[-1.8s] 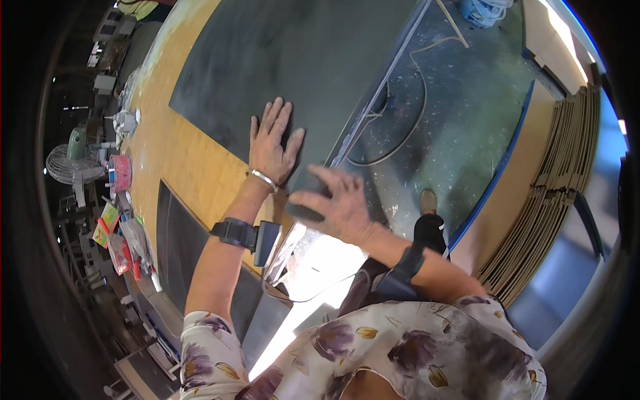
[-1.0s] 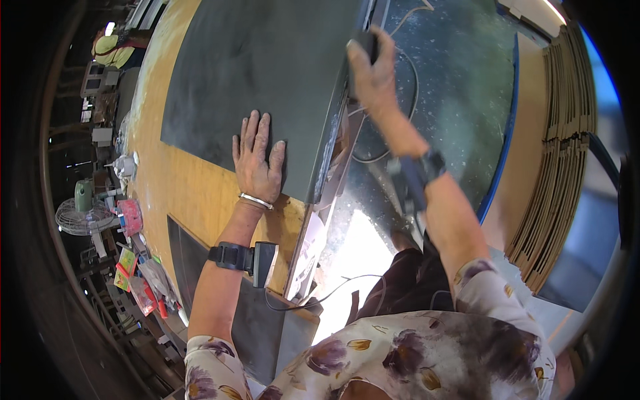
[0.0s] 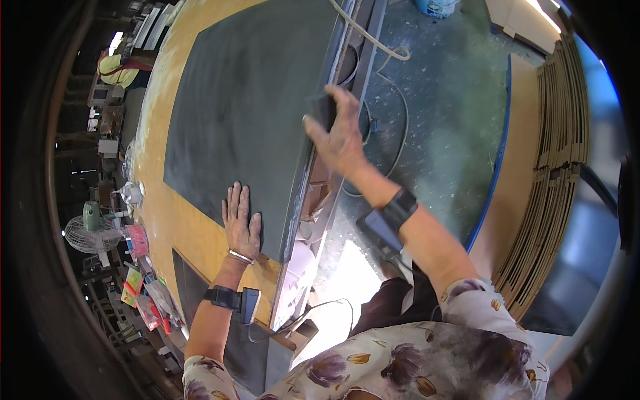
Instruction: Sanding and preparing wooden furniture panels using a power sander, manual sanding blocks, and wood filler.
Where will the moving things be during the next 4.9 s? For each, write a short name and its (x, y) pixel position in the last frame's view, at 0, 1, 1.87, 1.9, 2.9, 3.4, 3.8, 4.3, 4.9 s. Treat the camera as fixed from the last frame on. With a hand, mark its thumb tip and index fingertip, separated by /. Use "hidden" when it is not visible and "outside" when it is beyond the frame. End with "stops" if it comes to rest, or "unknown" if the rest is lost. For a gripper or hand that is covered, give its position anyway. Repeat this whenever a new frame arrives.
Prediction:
dark sanding block: (320, 112) (348, 78) (324, 111) (320, 139) (303, 228) (321, 167) (319, 159) (333, 146) (302, 210)
left hand: (259, 214)/(243, 186) (292, 197)/(273, 164) (286, 199)/(270, 169) (286, 199)/(270, 169) (284, 191)/(273, 163) (290, 186)/(279, 157) unknown
right hand: (305, 122)/(330, 87) (345, 101)/(367, 64) (321, 144)/(330, 113) (316, 160)/(323, 129) (301, 237)/(305, 214) (321, 184)/(330, 152) (318, 179)/(332, 147) (314, 131)/(329, 88) (289, 218)/(310, 184)

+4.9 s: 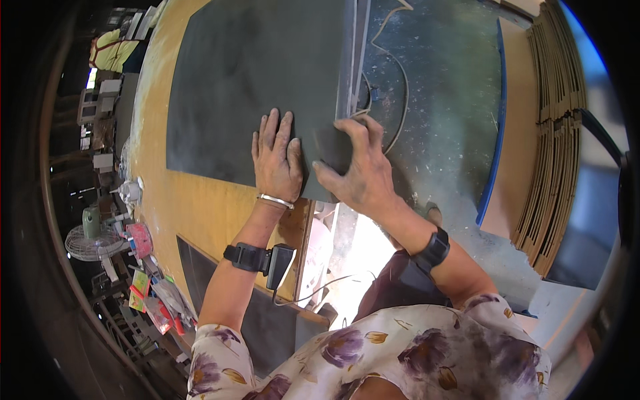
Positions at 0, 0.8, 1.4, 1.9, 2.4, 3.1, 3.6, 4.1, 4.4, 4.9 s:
dark sanding block: (333, 148) (346, 140) (358, 88) (357, 69) (350, 94) (339, 198) (346, 78) (341, 135) (344, 27) (351, 83)
right hand: (318, 160)/(340, 117) (331, 154)/(360, 117) (339, 98)/(366, 61) (340, 88)/(372, 54) (334, 109)/(365, 75) (324, 212)/(348, 170) (327, 89)/(356, 60) (322, 143)/(351, 107) (335, 41)/(359, 24) (332, 91)/(360, 61)

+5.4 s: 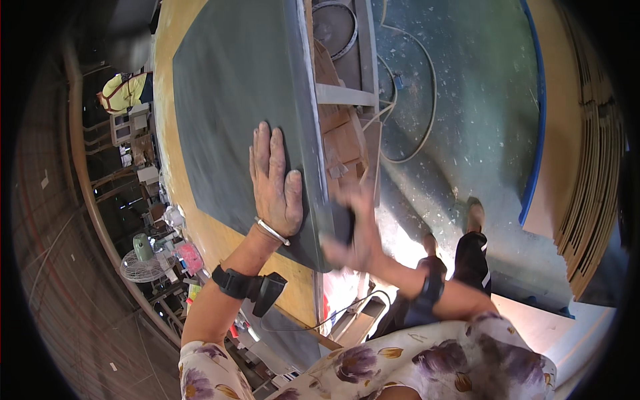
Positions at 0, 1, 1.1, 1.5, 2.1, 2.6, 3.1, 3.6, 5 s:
dark sanding block: (337, 225) (339, 215) (346, 276) (513, 240) (551, 152) (486, 63) (385, 31) outside outside
left hand: (295, 172)/(274, 128) (296, 157)/(280, 118) (288, 159)/(272, 120) (290, 138)/(273, 117) (375, 121)/(365, 110) (319, 162)/(335, 143) (329, 193)/(369, 180) (312, 65)/(302, 65) outside
right hand: (323, 235)/(339, 192) (318, 221)/(341, 180) (345, 300)/(337, 265) (504, 245)/(522, 206) (543, 169)/(554, 125) (473, 67)/(459, 40) (366, 18)/(348, 28) unknown

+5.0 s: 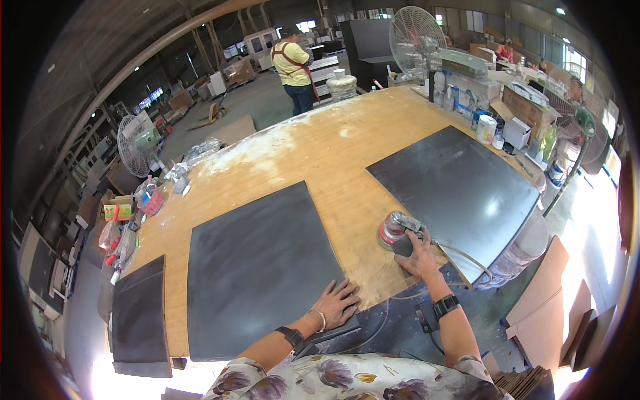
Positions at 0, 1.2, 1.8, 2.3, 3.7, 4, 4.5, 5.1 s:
dark sanding block: (404, 245) (381, 372) (281, 366) (307, 353) (312, 359) (318, 357) (326, 353) (332, 344)
left hand: (354, 309)/(358, 298) (340, 335)/(353, 331) (333, 334)/(348, 328) (339, 328)/(349, 321) (335, 330)/(348, 324) (335, 325)/(348, 320) stops
right hand: (397, 259)/(411, 229) (372, 368)/(392, 359) (263, 366)/(293, 364) (297, 348)/(328, 353) (307, 347)/(340, 351) (303, 347)/(338, 353) (311, 343)/(348, 348) (315, 338)/(356, 340)

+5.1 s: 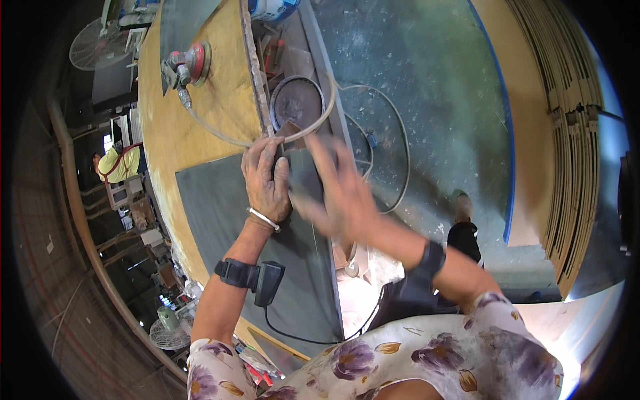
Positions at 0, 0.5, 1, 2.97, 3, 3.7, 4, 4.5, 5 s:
dark sanding block: (312, 178) (322, 251) (330, 258) (313, 256) (320, 264) (313, 172) (347, 326) (366, 299) (428, 204)
left hand: (284, 160)/(279, 136) (275, 164)/(269, 143) (275, 162)/(269, 140) (290, 205)/(265, 172) (289, 205)/(264, 173) (288, 178)/(273, 152) (293, 207)/(272, 183) (300, 247)/(279, 226) (355, 250)/(314, 229)
right hand: (299, 201)/(311, 135) (311, 265)/(323, 208) (316, 276)/(331, 217) (302, 261)/(310, 195) (307, 286)/(312, 225) (300, 172)/(325, 105) (341, 337)/(346, 307) (368, 309)/(354, 275) (414, 194)/(424, 121)

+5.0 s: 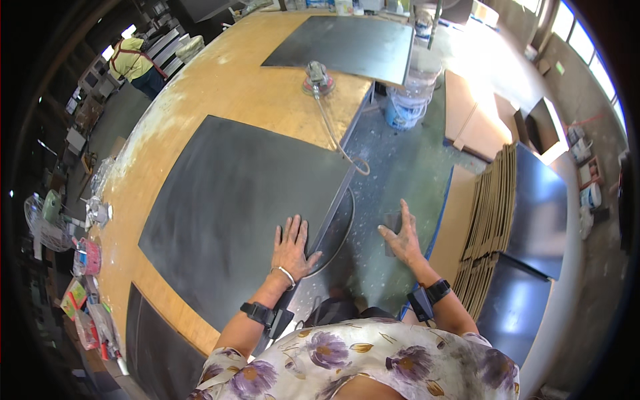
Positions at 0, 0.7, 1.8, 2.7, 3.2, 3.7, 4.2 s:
dark sanding block: (394, 228) (335, 95) (291, 77) stops
large dark gray wooden panel: (240, 210) (240, 210) (229, 216) (210, 177) (213, 158) (213, 156) (212, 137)
red and gray orbital power sander: (318, 78) (318, 78) (317, 81) (353, 57) (220, 251) (249, 117) (205, 384)
left hand: (318, 251)/(303, 221) (332, 285)/(332, 273) (295, 288)/(294, 277) (217, 181)/(207, 154) (237, 162)/(247, 129) (259, 151)/(242, 119) (257, 158)/(238, 133)
right hand: (380, 229)/(404, 198) (340, 115)/(330, 87) (319, 88)/(302, 67) (363, 61)/(362, 39) (343, 216)/(317, 174) (301, 121)/(278, 81) (294, 298)/(257, 341)

